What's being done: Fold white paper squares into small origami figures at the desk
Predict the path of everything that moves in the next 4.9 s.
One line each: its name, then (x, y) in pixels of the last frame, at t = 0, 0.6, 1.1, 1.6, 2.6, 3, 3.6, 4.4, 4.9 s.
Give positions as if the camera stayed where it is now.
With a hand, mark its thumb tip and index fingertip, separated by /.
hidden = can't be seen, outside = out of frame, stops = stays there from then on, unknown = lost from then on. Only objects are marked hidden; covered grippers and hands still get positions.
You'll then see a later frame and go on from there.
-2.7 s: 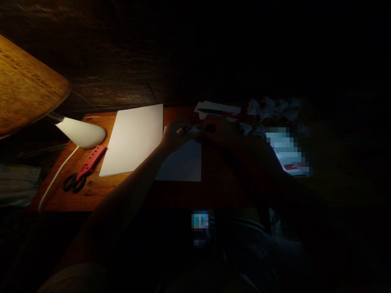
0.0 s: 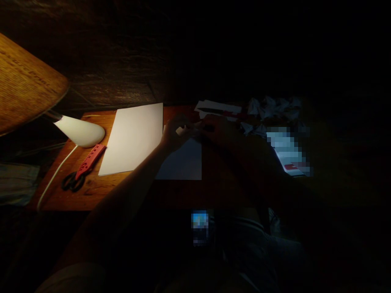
right hand: (196, 131)/(198, 132) (196, 132)/(202, 134) (197, 127)/(198, 113) (195, 127)/(199, 115) (198, 133)/(195, 130) (199, 136)/(200, 132) (201, 135)/(202, 133) stops

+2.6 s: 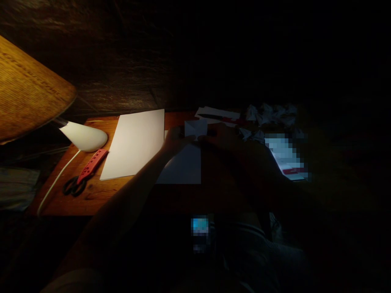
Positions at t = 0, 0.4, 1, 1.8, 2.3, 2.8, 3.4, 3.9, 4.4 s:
left hand: (196, 138)/(192, 137) (194, 142)/(188, 139) (192, 142)/(186, 140) (191, 134)/(185, 139) (192, 142)/(184, 141) (192, 142)/(185, 143) (192, 142)/(184, 141) (192, 143)/(186, 144) (189, 142)/(192, 144)
right hand: (198, 138)/(196, 135) (200, 141)/(200, 137) (201, 140)/(202, 138) (201, 139)/(203, 139) (200, 140)/(203, 140) (200, 141)/(201, 140) (199, 142)/(200, 140) (198, 141)/(197, 142) (199, 141)/(198, 143)

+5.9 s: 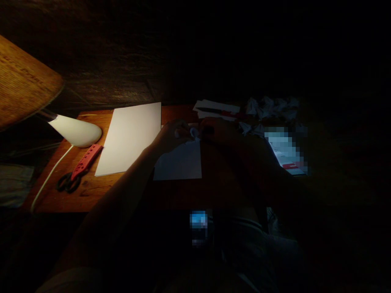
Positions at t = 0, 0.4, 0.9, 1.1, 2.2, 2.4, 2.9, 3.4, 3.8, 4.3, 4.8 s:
small folded white origami paper: (194, 132) (193, 134) (191, 137) (192, 136) (191, 135) (190, 136) (192, 139) stops
flat white paper square: (181, 156) (181, 156) (181, 156) (181, 159) (191, 163) stops
left hand: (190, 139)/(189, 131) (187, 138)/(191, 132) (185, 139)/(191, 133) (186, 139)/(190, 134) (182, 136)/(186, 137) (182, 135)/(187, 136) (187, 135)/(189, 135) (190, 137)/(191, 137) (193, 139)/(191, 140) (192, 144)/(192, 139) (192, 146)/(193, 141)
right hand: (199, 137)/(199, 135) (202, 136)/(198, 135) (192, 143)/(197, 135) (193, 144)/(195, 134) (192, 142)/(195, 139) (192, 143)/(195, 139) (193, 141)/(197, 139) (194, 143)/(197, 137) (199, 135)/(198, 137) (200, 138)/(197, 138) (201, 137)/(196, 138)

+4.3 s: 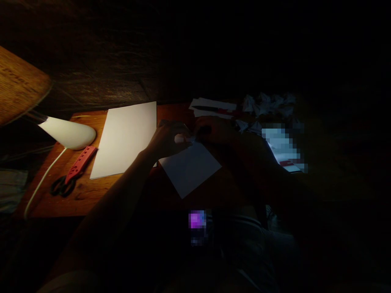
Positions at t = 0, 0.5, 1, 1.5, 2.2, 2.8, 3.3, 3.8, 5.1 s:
small folded white origami paper: (191, 139) (191, 139) (190, 136) (191, 138) (189, 133) (187, 133) (190, 132) (189, 130) (187, 126)
left hand: (189, 143)/(189, 138) (189, 145)/(189, 141) (190, 146)/(190, 144) (190, 147)/(192, 144) (189, 147)/(194, 143) (190, 139)/(189, 142) (188, 134)/(186, 134) (189, 132)/(187, 132) (186, 126)/(182, 129)
right hand: (197, 138)/(193, 137) (198, 136)/(193, 137) (199, 134)/(194, 139) (199, 134)/(194, 136) (198, 129)/(195, 131) (196, 136)/(194, 134) (195, 135)/(198, 130) (191, 133)/(195, 133) (193, 129)/(195, 133)

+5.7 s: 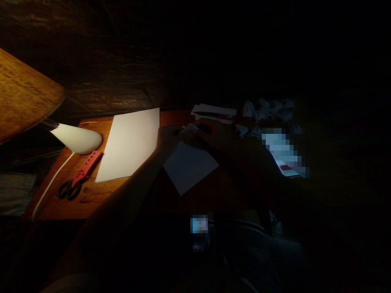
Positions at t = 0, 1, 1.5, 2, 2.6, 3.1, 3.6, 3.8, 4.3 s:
small folded white origami paper: (190, 129) (191, 134) (194, 131) (191, 124) (186, 137) stops
left hand: (191, 130)/(185, 140) (196, 134)/(190, 142) (193, 128)/(190, 138) (184, 122)/(185, 132) (190, 126)/(179, 140) (188, 126)/(179, 139) (188, 128)/(179, 138) (186, 127)/(176, 136) (186, 125)/(176, 136)
right hand: (191, 131)/(192, 132) (191, 125)/(198, 131) (192, 122)/(199, 128) (192, 127)/(197, 129) (185, 135)/(192, 139) (182, 140)/(191, 139) (185, 132)/(193, 138) (187, 137)/(192, 136) (184, 131)/(194, 138)

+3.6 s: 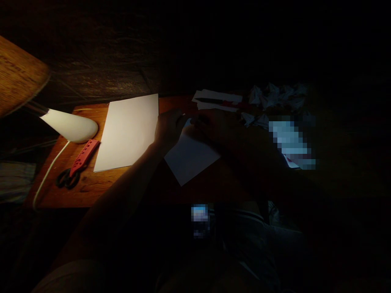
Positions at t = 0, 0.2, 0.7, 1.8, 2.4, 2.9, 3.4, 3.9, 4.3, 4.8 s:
small folded white origami paper: (188, 124) (187, 123) (187, 122) (190, 123) (189, 122) (188, 123) (190, 126) (192, 119) (194, 114) (192, 114)
left hand: (188, 115)/(179, 126) (187, 114)/(176, 125) (187, 112)/(176, 124) (191, 114)/(179, 127) (186, 112)/(177, 127) (188, 110)/(178, 126) (193, 117)/(187, 128) (199, 122)/(190, 131) (196, 117)/(190, 129) (193, 118)/(188, 128)
right hand: (186, 119)/(194, 126) (188, 126)/(193, 125) (184, 119)/(195, 127) (187, 119)/(196, 128) (184, 122)/(196, 126) (185, 116)/(197, 127) (185, 121)/(197, 126) (189, 115)/(199, 122) (192, 112)/(202, 118) (195, 115)/(204, 117)

